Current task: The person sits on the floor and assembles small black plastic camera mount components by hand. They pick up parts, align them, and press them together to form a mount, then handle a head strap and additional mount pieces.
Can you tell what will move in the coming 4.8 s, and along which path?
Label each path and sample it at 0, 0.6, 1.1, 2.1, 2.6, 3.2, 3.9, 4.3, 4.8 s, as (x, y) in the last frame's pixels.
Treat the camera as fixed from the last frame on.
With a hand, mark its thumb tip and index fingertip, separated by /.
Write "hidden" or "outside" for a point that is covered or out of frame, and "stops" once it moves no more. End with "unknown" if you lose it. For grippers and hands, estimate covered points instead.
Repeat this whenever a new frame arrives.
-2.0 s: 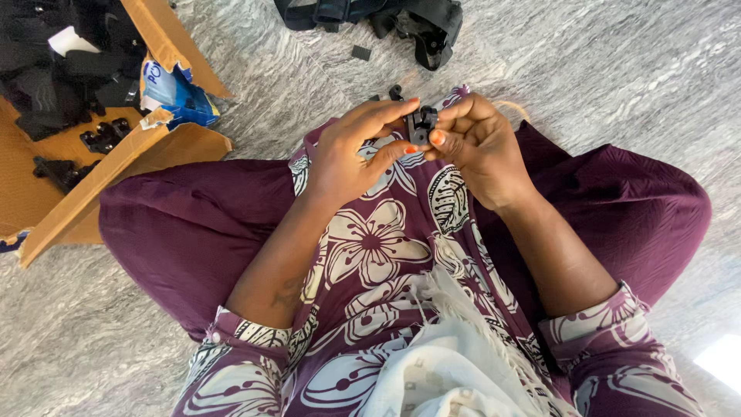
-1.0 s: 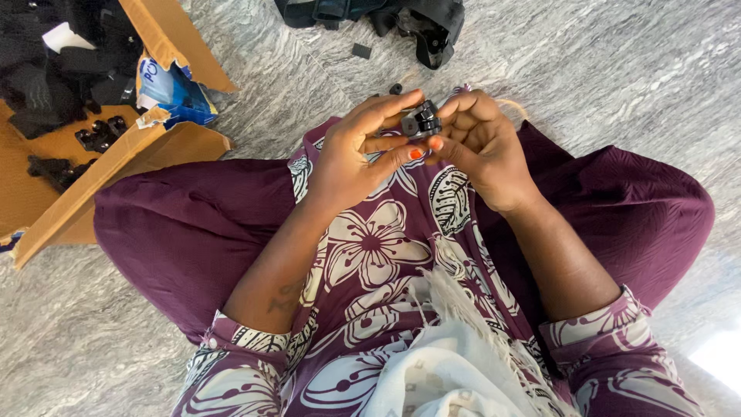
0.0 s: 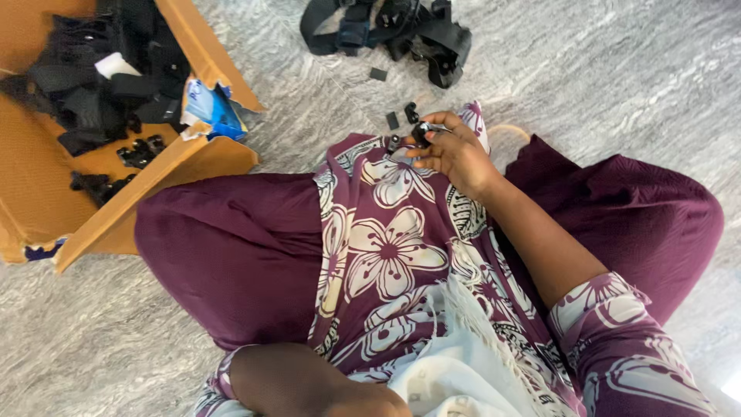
black plastic buckle mount: (424, 133) (434, 130) (435, 131) (414, 125) (410, 122) (403, 134) stops
left hand: (422, 387)/(446, 385) outside outside (356, 146)/(336, 147) (402, 135)/(403, 107) (398, 142)/(400, 120) (406, 154)/(396, 108) (402, 151)/(403, 117) (407, 154)/(409, 116)
right hand: (433, 135)/(424, 121) (450, 124)/(433, 120) (452, 122)/(435, 122) (430, 126)/(417, 114) (419, 131)/(413, 114) (414, 150)/(413, 126) (424, 145)/(415, 121) (421, 145)/(407, 129) (422, 142)/(408, 118)

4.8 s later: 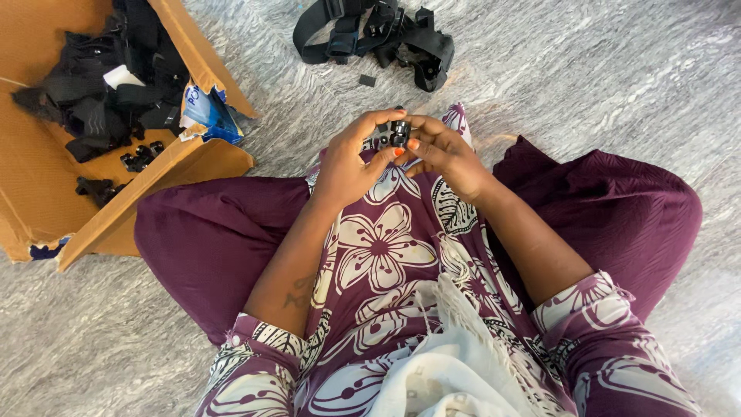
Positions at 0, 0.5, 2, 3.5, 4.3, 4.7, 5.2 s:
black plastic buckle mount: (399, 133) (400, 145) (409, 146) (410, 145) (416, 137) stops
left hand: (397, 152)/(398, 115) (402, 161)/(406, 125) (406, 163)/(412, 130) (411, 162)/(414, 127) (413, 154)/(412, 120) (416, 156)/(414, 121) (419, 163)/(421, 121)
right hand: (412, 141)/(399, 120) (414, 148)/(398, 136) (424, 134)/(415, 142) (420, 138)/(414, 141) (447, 123)/(399, 133) (447, 133)/(400, 128) (434, 138)/(401, 134)

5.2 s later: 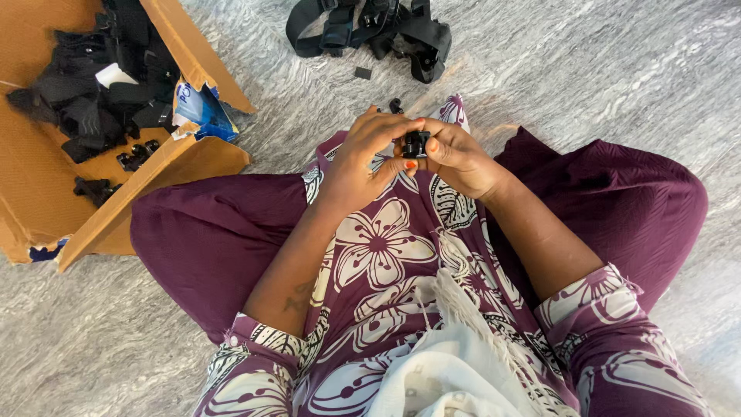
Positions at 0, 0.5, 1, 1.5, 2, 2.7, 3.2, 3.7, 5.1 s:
black plastic buckle mount: (416, 145) (396, 134) (404, 134) (405, 137) (403, 143) (405, 130) (408, 129) (410, 138) (407, 132)
left hand: (417, 166)/(418, 123) (402, 152)/(398, 116) (415, 153)/(411, 118) (412, 157)/(411, 117) (411, 162)/(412, 120) (403, 149)/(396, 102) (394, 142)/(398, 115) (404, 153)/(409, 117) (397, 146)/(403, 123)
right hand: (432, 141)/(399, 136) (441, 125)/(421, 138) (428, 127)/(402, 131) (430, 119)/(406, 130) (415, 139)/(407, 133) (424, 126)/(408, 120) (429, 122)/(411, 112) (433, 116)/(411, 125) (418, 135)/(420, 129)

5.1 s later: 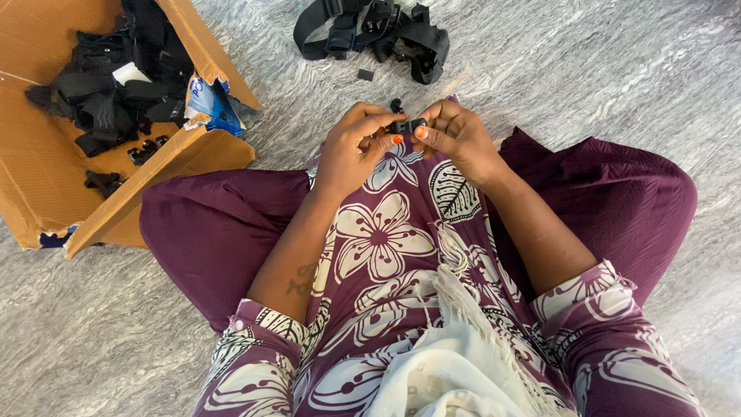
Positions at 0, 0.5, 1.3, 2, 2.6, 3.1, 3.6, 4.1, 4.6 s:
black plastic buckle mount: (408, 126) (406, 141) (405, 128) (404, 130) (402, 138) (397, 133) (173, 51) (153, 130) (153, 130)
left hand: (398, 140)/(404, 116) (395, 147)/(401, 127) (393, 133)/(395, 116) (395, 140)/(398, 114) (395, 142)/(401, 122) (394, 138)/(401, 113) (201, 78)/(218, 48) (360, 104)/(354, 80) (378, 151)/(384, 131)
right hand: (418, 130)/(420, 125) (413, 142)/(419, 138) (417, 133)/(411, 120) (423, 125)/(422, 124) (418, 134)/(422, 133) (417, 134)/(417, 125) (425, 120)/(418, 122) stops

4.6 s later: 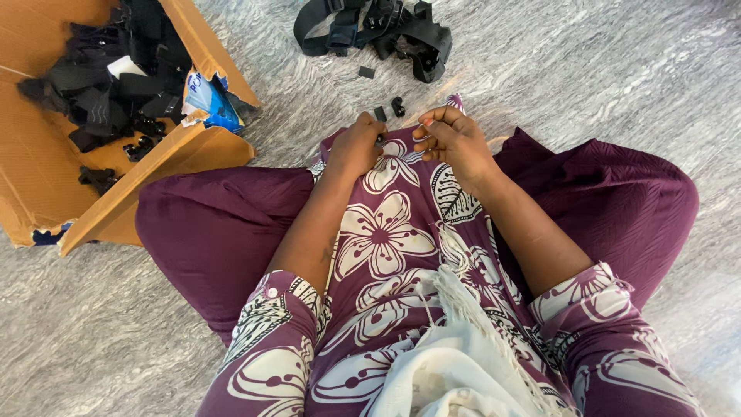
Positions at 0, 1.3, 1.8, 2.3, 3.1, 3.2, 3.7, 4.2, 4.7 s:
small black mount piece with metal nut: (380, 138) (404, 118) (409, 119) (407, 120) (408, 121) (407, 122) (411, 116) (406, 123) (415, 116)
left hand: (378, 151)/(384, 131) (394, 126)/(404, 104) (388, 138)/(393, 122) (366, 136)/(389, 113) (395, 129)/(394, 118) (398, 133)/(393, 115) (398, 139)/(397, 114) (401, 137)/(399, 104) (399, 139)/(399, 116)

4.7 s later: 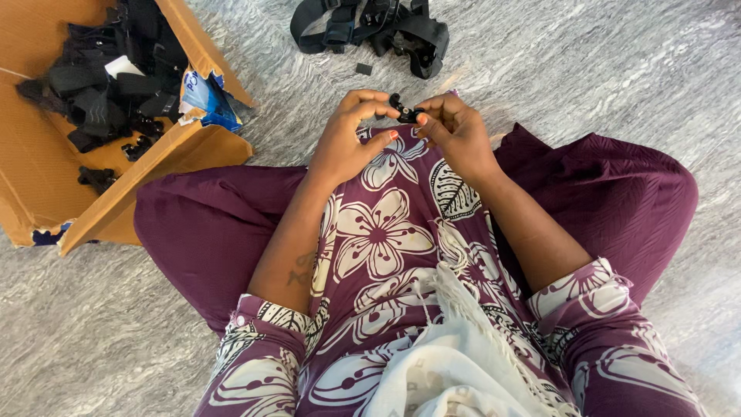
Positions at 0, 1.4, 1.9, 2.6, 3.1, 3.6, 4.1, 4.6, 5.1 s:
small black mount piece with metal nut: (410, 115) (398, 124) (333, 70) hidden hidden hidden hidden hidden hidden
small flat dark rectangular pad: (377, 110) (377, 110) (377, 110) (377, 110) (365, 106) (354, 103) (342, 99) (402, 117) hidden
left hand: (394, 138)/(395, 115) (396, 138)/(396, 116) (339, 84)/(328, 59) (375, 120)/(369, 79) (371, 130)/(382, 119) (365, 126)/(377, 117) (357, 97)/(362, 84) (398, 116)/(400, 108) (165, 62)/(189, 34)
right hand: (421, 119)/(420, 111) (410, 129)/(406, 120) (413, 122)/(407, 120) (416, 123)/(409, 121) (416, 124)/(410, 124) (419, 124)/(413, 124) (420, 127)/(415, 118) (407, 129)/(406, 124) (420, 122)/(419, 125)

